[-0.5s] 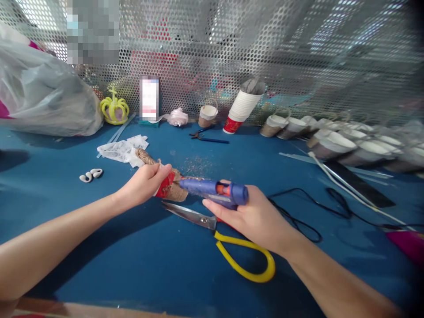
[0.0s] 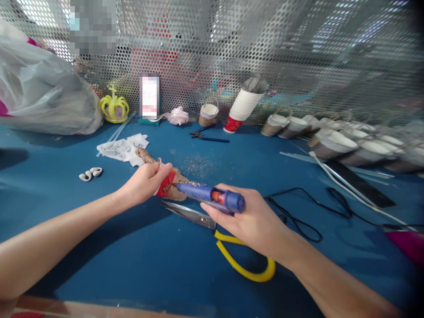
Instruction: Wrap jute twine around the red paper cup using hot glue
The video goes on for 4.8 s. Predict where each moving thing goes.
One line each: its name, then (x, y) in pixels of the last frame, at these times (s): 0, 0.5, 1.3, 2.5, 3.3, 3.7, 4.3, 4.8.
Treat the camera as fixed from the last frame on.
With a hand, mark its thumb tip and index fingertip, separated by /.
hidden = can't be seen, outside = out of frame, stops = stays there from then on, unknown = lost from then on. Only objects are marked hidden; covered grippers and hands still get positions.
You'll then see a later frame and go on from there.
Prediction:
blue hot glue gun: (211, 197) (215, 194) (218, 192) (221, 184) (224, 187) (228, 181) (221, 188) (215, 198)
left hand: (172, 165)/(156, 179) (173, 165)/(156, 180) (173, 168)/(163, 185) (174, 174)/(160, 189) (173, 174)/(161, 190) (173, 174)/(159, 188) (173, 171)/(168, 187) (174, 168)/(168, 187)
right hand: (204, 204)/(216, 210) (205, 204)/(218, 210) (208, 200)/(220, 210) (212, 194)/(223, 206) (212, 198)/(226, 210) (215, 194)/(233, 207) (210, 200)/(225, 212) (207, 207)/(222, 215)

